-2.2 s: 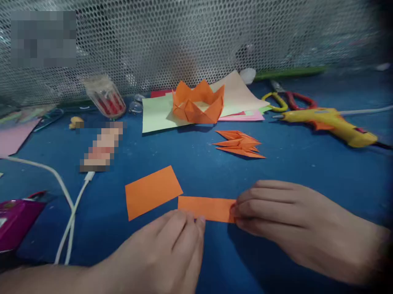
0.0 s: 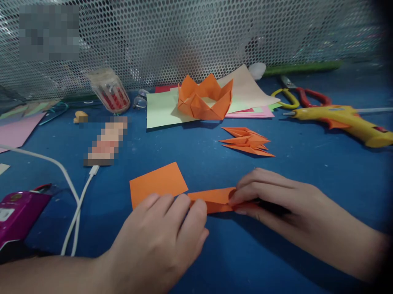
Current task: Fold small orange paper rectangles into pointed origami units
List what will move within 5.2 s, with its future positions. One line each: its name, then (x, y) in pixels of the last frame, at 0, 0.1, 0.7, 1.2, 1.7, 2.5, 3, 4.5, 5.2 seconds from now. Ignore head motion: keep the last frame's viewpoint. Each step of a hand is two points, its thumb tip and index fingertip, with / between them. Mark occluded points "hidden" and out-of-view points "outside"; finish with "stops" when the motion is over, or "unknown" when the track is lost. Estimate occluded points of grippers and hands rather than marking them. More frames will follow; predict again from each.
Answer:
orange folded paper: (213, 201) (220, 202) (240, 206) (233, 193) (232, 186) (229, 190) (236, 208) (269, 241) (272, 241)
left hand: (203, 223)/(202, 213) (201, 215)/(207, 206) (217, 239)/(226, 238) (222, 234)/(224, 218) (220, 235)/(225, 218) (226, 241)/(222, 221) (217, 235)/(211, 207) (224, 242)/(229, 221) (221, 245)/(229, 223)
right hand: (238, 198)/(234, 211) (247, 191)/(238, 206) (254, 191)/(236, 194) (238, 209)/(230, 217) (228, 195)/(234, 213) (227, 197)/(235, 207) (235, 194)/(227, 202) (248, 200)/(225, 216) (256, 209)/(234, 234)

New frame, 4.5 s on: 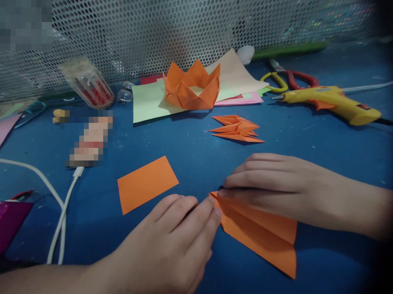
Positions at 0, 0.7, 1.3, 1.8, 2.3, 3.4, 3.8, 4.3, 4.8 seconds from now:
orange folded paper: (258, 228) (261, 228) (260, 227) (232, 186) (229, 185) (220, 185) (230, 180) (236, 200) (236, 199)
left hand: (212, 234)/(220, 212) (210, 237)/(220, 213) (214, 237)/(221, 213) (219, 239)/(213, 209) (211, 230)/(205, 205) (209, 235)/(210, 211) (208, 233)/(210, 203) (197, 229)/(213, 196) (212, 233)/(215, 203)
right hand: (236, 189)/(216, 207) (243, 197)/(223, 225) (260, 204)/(232, 221) (243, 228)/(227, 215) (224, 220)/(219, 222) (223, 208)/(217, 210) (224, 212)/(213, 217) (214, 210)/(210, 209) (217, 209)/(217, 202)

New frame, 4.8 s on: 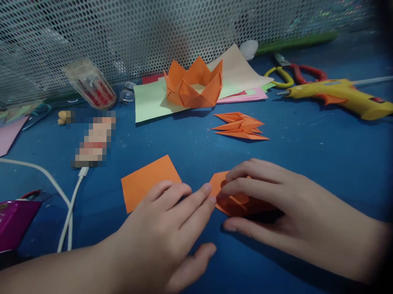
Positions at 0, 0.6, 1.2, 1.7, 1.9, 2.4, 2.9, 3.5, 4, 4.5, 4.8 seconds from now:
orange folded paper: (239, 198) (225, 176) (223, 181) (225, 180) (225, 180) (228, 181) (232, 182) (239, 186) (239, 185) (232, 191) (241, 194)
left hand: (215, 231)/(217, 202) (207, 211)/(215, 205) (208, 200)/(203, 209) (211, 209)/(212, 213) (212, 210)/(210, 216) (209, 214)/(218, 212) (218, 229)/(216, 230) (218, 238)/(226, 228) (231, 252)/(228, 225) (212, 242)/(215, 233) (228, 254)/(222, 211)
right hand: (219, 208)/(220, 201) (229, 194)/(225, 207) (224, 187)/(222, 205) (227, 190)/(230, 208) (226, 190)/(233, 206) (223, 190)/(243, 201) (231, 187)/(248, 199) (245, 188)/(232, 182) (236, 186)/(215, 169) (243, 188)/(209, 180) (231, 191)/(212, 182)

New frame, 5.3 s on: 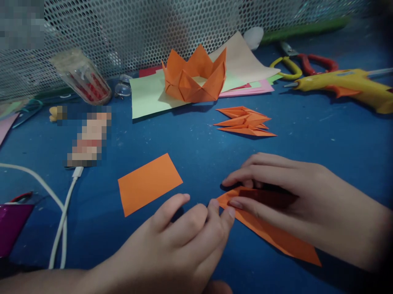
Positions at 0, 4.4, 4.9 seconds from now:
orange folded paper: (264, 225) (260, 197) (260, 197)
yellow hot glue gun: (352, 85) (376, 68) (382, 64)
left hand: (234, 270)/(226, 217) (215, 249)/(224, 207) (219, 262)/(226, 208)
right hand: (230, 190)/(223, 192) (357, 100)/(377, 93) (331, 105)/(342, 91)

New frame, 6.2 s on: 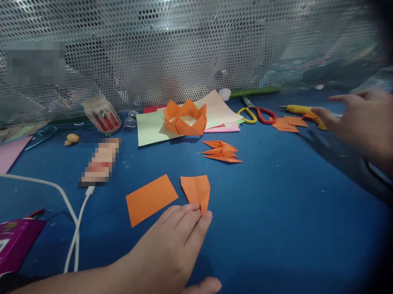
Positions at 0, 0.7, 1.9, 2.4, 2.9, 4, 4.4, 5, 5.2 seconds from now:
orange folded paper: (196, 192) (195, 200) (200, 207) (204, 212) (203, 214) (218, 228) (219, 231) (216, 225) (216, 225)
left hand: (218, 278)/(210, 219) (205, 245)/(218, 232) (217, 252)/(224, 249) (228, 273)/(234, 262) (223, 272)/(239, 267) (197, 242)/(201, 235) (199, 243)/(205, 237) (197, 240)/(202, 237) (198, 237)/(204, 236)

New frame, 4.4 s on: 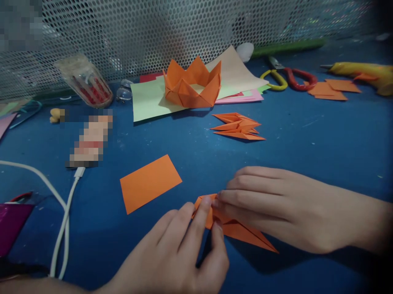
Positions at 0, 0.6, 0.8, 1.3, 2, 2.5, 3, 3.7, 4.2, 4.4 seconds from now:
orange folded paper: (232, 225) (231, 219) (231, 220) (231, 220) (221, 203) (225, 199) (223, 196) (221, 193) (219, 189) (220, 189)
left hand: (207, 242)/(213, 230) (204, 236)/(209, 230) (206, 236)/(212, 230) (209, 237)/(216, 232) (213, 235)/(209, 211) (178, 224)/(213, 207) (180, 221)/(212, 205) (198, 219)/(207, 212) (199, 221)/(211, 209) (196, 224)/(210, 210)
right hand: (229, 223)/(217, 207) (251, 200)/(223, 202) (258, 203)/(229, 206) (257, 199)/(223, 203) (238, 199)/(206, 190) (254, 180)/(226, 187) (266, 202)/(238, 208) (236, 199)/(234, 205) (233, 193)/(236, 210) (232, 193)/(238, 210)

